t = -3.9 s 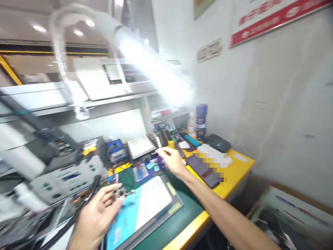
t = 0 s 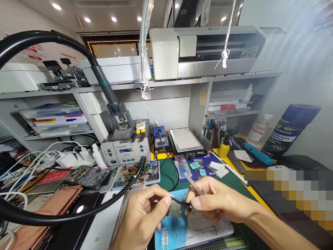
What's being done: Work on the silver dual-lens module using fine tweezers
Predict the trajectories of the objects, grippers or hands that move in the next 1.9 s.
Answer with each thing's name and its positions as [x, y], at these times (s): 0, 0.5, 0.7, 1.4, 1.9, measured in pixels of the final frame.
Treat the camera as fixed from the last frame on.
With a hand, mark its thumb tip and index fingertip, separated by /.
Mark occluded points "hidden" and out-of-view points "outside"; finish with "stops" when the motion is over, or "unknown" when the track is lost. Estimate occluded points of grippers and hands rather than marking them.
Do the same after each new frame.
right hand: [192, 205]/[190, 214] [193, 209]/[197, 214] [194, 215]/[198, 220] [191, 212]/[189, 218] [184, 202]/[187, 206]

